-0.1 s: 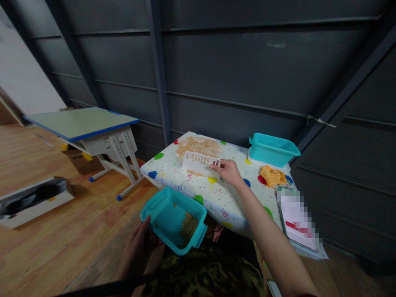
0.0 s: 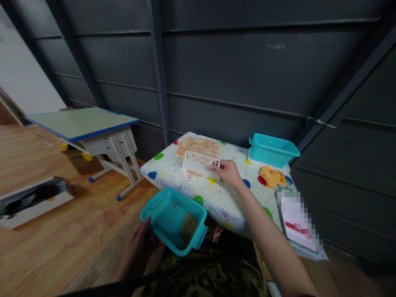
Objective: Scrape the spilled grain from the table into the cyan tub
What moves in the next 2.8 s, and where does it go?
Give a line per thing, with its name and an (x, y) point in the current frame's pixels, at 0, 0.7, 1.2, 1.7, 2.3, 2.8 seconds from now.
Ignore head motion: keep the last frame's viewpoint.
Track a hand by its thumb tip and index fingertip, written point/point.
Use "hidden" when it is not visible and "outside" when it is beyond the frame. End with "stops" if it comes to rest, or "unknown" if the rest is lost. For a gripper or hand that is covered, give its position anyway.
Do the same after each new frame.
white slotted plastic scraper: (200, 163) (205, 170) (214, 182) (211, 184) (204, 190) (201, 192)
left hand: (154, 216)/(151, 230) (156, 215)/(153, 226) (158, 214)/(155, 224) (159, 214)/(156, 224) (156, 213)/(152, 225) (155, 212)/(152, 224)
right hand: (208, 165)/(214, 172) (214, 175)/(221, 185) (223, 188)/(222, 195) (219, 189)/(218, 199) (214, 196)/(213, 207) (209, 200)/(209, 213)

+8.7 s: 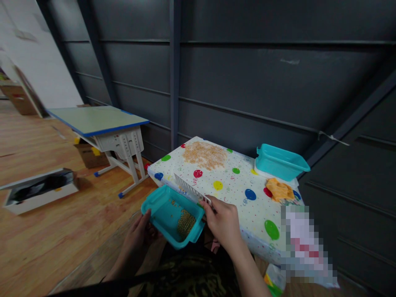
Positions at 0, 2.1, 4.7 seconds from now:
white slotted plastic scraper: (192, 191) (216, 158) (226, 154)
right hand: (204, 200)/(199, 199) (223, 157)/(226, 161) (227, 160)/(225, 163)

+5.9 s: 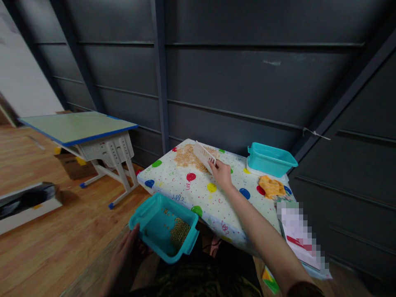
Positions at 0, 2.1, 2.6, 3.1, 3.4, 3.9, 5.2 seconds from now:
white slotted plastic scraper: (204, 156) (197, 162) (196, 163) (196, 164) (195, 165) stops
right hand: (210, 162)/(211, 169) (207, 164)/(213, 172) (206, 165)/(215, 172) (205, 166)/(213, 173) (205, 167)/(212, 173) (205, 166)/(213, 173) (201, 170)/(209, 176)

